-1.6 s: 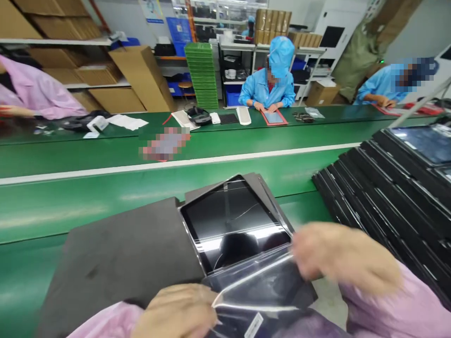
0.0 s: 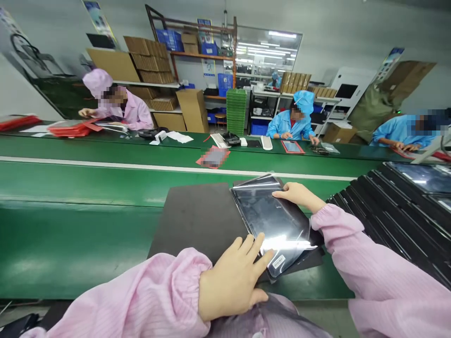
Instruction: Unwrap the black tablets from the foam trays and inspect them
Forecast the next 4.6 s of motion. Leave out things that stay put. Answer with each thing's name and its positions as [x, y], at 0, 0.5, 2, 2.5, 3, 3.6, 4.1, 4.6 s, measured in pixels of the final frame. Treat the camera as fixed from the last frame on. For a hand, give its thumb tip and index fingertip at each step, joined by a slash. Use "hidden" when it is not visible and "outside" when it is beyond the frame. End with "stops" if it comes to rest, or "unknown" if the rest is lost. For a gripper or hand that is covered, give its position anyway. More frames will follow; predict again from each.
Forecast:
black tablet with white label: [271, 223] [305, 191] [283, 264] hidden outside outside hidden outside
clear protective film with label: [273, 223] [291, 179] [261, 225] [341, 201] [364, 280] outside outside outside
left hand: [270, 297]/[271, 252] [261, 212]/[255, 192] [251, 240]/[257, 229] unknown
right hand: [271, 193]/[282, 195] [320, 189]/[316, 179] [315, 247]/[311, 243] unknown

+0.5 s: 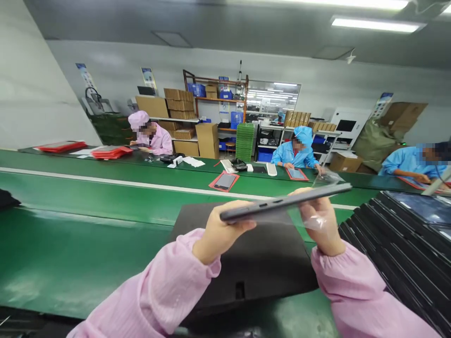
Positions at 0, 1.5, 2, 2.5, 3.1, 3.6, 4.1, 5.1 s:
black tablet with white label: [285, 203] [267, 250] outside outside outside outside outside outside
clear protective film with label: [285, 200] [260, 239] [314, 213] [372, 316] outside outside outside outside
left hand: [256, 218]/[254, 207] [249, 246]/[255, 239] unknown
right hand: [302, 205]/[302, 198] [294, 246]/[290, 242] [428, 248]/[393, 245] outside outside outside outside/[350, 310] outside

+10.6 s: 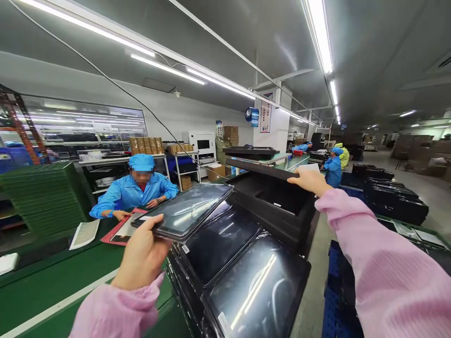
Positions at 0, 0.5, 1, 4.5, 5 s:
black tablet with white label: [185, 210] [244, 177] hidden hidden hidden
clear protective film with label: [185, 208] [244, 176] hidden hidden hidden
left hand: [166, 215]/[169, 203] [234, 168]/[233, 170] unknown

